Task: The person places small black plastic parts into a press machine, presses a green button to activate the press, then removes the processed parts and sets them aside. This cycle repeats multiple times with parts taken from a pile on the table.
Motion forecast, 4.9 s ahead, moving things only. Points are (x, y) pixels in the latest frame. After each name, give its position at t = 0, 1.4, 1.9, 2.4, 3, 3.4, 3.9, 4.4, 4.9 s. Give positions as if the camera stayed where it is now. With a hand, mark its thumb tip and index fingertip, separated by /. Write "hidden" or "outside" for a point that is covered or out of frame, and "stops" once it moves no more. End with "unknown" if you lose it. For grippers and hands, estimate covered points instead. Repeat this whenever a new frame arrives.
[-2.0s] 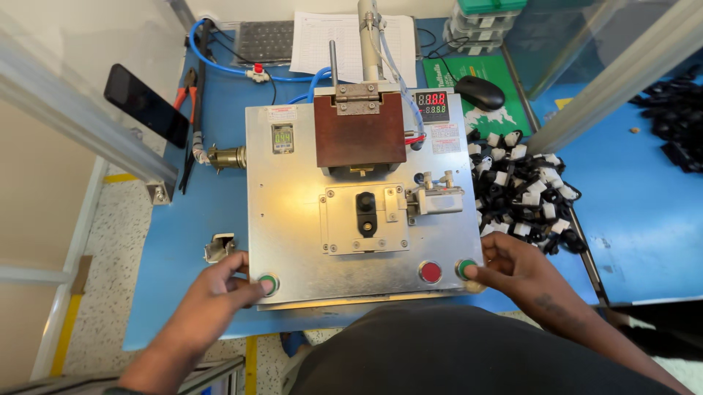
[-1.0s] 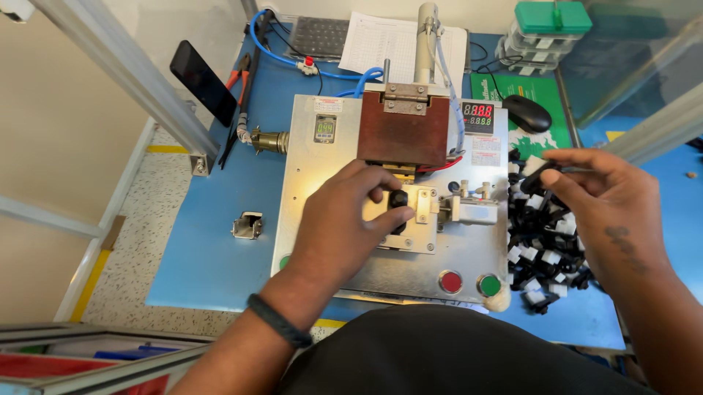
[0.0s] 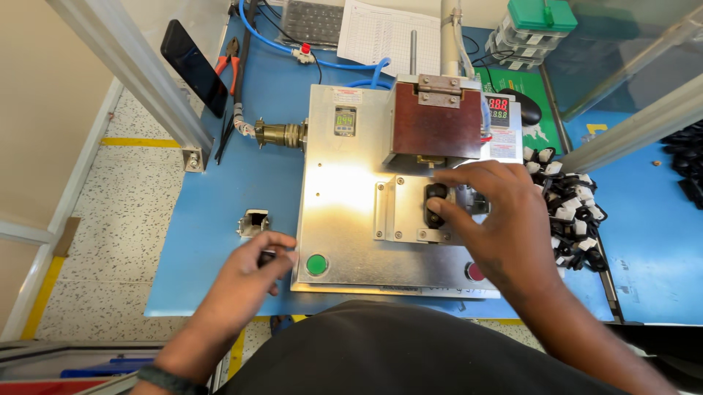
small black plastic part: (267, 259) (294, 252) (306, 247) (304, 249) (297, 248) (274, 253) (245, 253) (362, 192) (398, 162)
small black plastic part: (435, 205) (433, 203) (434, 202) (436, 204) (433, 206) (433, 206) (433, 206) (434, 203) (440, 168)
left hand: (293, 256)/(293, 250) (331, 271)/(318, 246) (332, 274)/(318, 243) (323, 274)/(319, 253) (321, 266)/(318, 255) (312, 266)/(309, 256) (300, 263)/(286, 253) (435, 209)/(417, 178) (447, 176)/(428, 163)
right hand: (439, 207)/(449, 176) (446, 193)/(444, 177) (443, 187)/(454, 185) (444, 192)/(454, 189) (488, 228)/(500, 233) (503, 276)/(509, 273) (501, 260)/(502, 260) (492, 194)/(497, 180) (512, 183)/(517, 177)

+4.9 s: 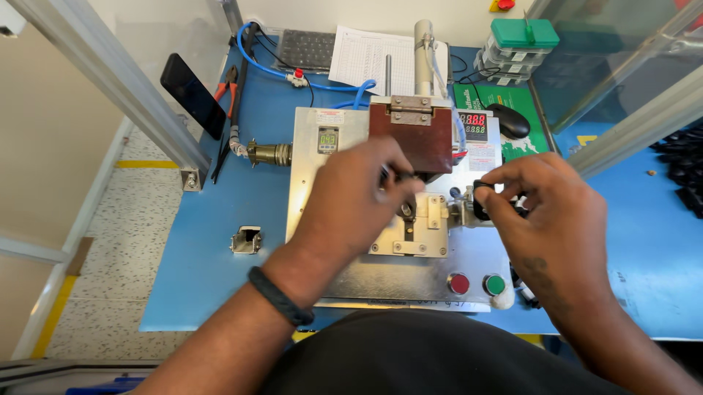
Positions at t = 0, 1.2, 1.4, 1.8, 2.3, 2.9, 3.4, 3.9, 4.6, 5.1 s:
small black plastic part: (383, 178) (243, 277) (245, 285) (264, 292) (260, 278) (268, 272) (259, 277) (254, 272) hidden hidden
small black plastic part: (409, 182) (248, 265) (252, 273) (270, 282) (274, 275) (279, 271) (273, 273) (269, 269) stops
small black plastic part: (483, 201) (478, 283) (477, 284) (478, 266) (437, 202) (420, 220) (411, 219) (400, 215) (399, 213) (405, 215)
left hand: (418, 190)/(400, 178) (244, 242)/(241, 240) (249, 249)/(246, 247) (271, 262)/(271, 258) (296, 271)/(296, 273) (308, 278)/(299, 273) (300, 277)/(293, 271) stops
right hand: (484, 195)/(490, 189) (466, 290)/(485, 270) (467, 295)/(483, 274) (469, 281)/(482, 258) (433, 223)/(436, 197) (412, 220)/(411, 194) (412, 220)/(409, 198) (409, 227)/(409, 197) (407, 237)/(406, 195) (474, 257)/(498, 218)

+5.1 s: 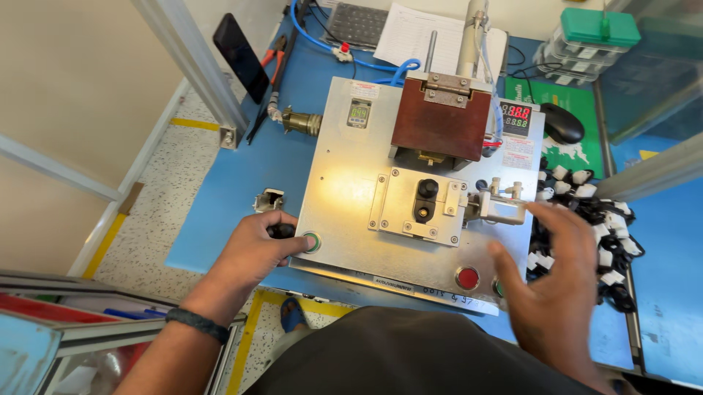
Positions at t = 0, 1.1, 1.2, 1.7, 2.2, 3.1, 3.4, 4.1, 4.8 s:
small black plastic part: hidden (273, 225) (268, 217) (253, 213) (276, 226) (266, 234) (260, 232) hidden hidden
small black plastic part: (282, 230) (286, 219) (282, 210) (274, 202) (296, 222) (280, 233) (275, 229) (276, 224) (416, 182)
left hand: (314, 241)/(306, 235) (302, 219)/(303, 211) (298, 214)/(298, 202) (286, 207)/(289, 204) (307, 231)/(312, 226) (310, 248)/(300, 237) (303, 243)/(290, 234) (302, 229)/(286, 226) (433, 194)/(426, 172)
right hand: (489, 254)/(524, 218) (432, 201)/(438, 182) (435, 194)/(436, 180) (434, 192)/(438, 180) (431, 192)/(437, 180) (502, 290)/(506, 286) (495, 288)/(494, 275) (604, 198)/(616, 214) (529, 188)/(527, 170)

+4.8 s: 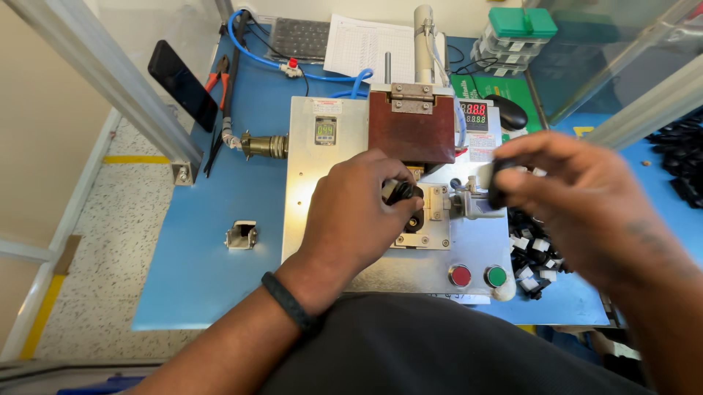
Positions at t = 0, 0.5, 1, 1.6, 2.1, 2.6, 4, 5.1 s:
small black plastic part: (414, 212) (259, 232) (266, 261) (261, 262) (91, 363) hidden hidden hidden
small black plastic part: (500, 182) (412, 210) (410, 208) (410, 208) (410, 208) (442, 191) (429, 209) (374, 213)
left hand: (417, 202)/(405, 181) (258, 226)/(254, 222) (292, 273)/(276, 263) (293, 274)/(271, 263) (107, 340)/(87, 340) outside (97, 163)/outside (297, 229)/(282, 206)
right hand: (505, 182)/(497, 164) (407, 209)/(409, 186) (466, 245)/(488, 207) (483, 268)/(494, 267) (430, 213)/(425, 171) (451, 178)/(445, 167) (425, 203)/(431, 175) (540, 207)/(559, 206)

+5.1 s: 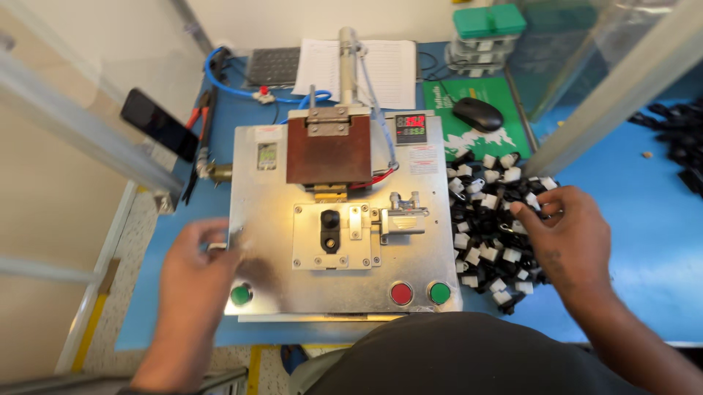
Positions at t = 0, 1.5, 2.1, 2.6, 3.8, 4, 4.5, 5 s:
small black plastic part: (330, 232) (240, 285) (237, 288) (242, 288) (266, 285) (269, 283) (254, 292) (238, 292)
small black plastic part: hidden (364, 228) (349, 229) (349, 229) (351, 228) (349, 230) (330, 231) (330, 231)
left hand: (247, 252)/(235, 231) (241, 288)/(249, 279) (257, 293)/(258, 287) (265, 305)/(254, 274) (268, 305)/(260, 271) (272, 306)/(265, 266) (260, 300)/(264, 281) (254, 297)/(257, 287)
right hand: (506, 214)/(532, 212) (343, 234)/(345, 200) (451, 292)/(462, 290) (361, 238)/(365, 204) (357, 220)/(364, 212) (359, 223)/(364, 215) (367, 256)/(375, 227) (452, 294)/(458, 290)

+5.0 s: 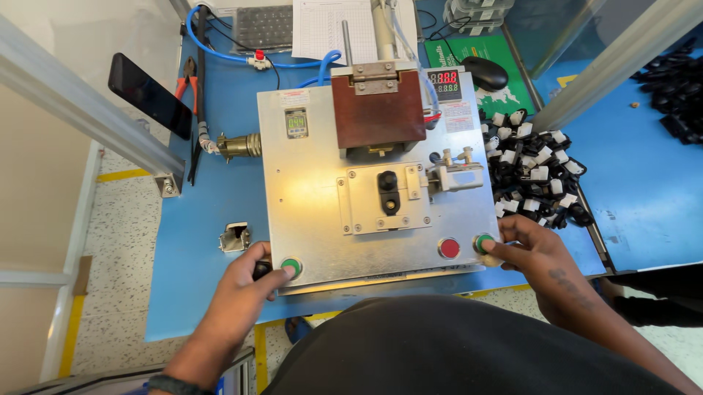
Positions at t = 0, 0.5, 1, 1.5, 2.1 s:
small black plastic part: (263, 269) (249, 269) (341, 200) (335, 168) (232, 273)
small black plastic part: (389, 192) (389, 192) (389, 192) (369, 168) (257, 265)
small black plastic part: hidden hidden hidden (449, 172) (394, 189)
left hand: (292, 270)/(291, 261) (283, 265)/(275, 257) (377, 197)/(359, 173) (369, 165)/(354, 155) (259, 254)/(258, 249)
right hand: (484, 245)/(486, 241) (483, 228)/(481, 227) (474, 130)/(483, 120) (462, 166)/(457, 143) (386, 187)/(388, 164)

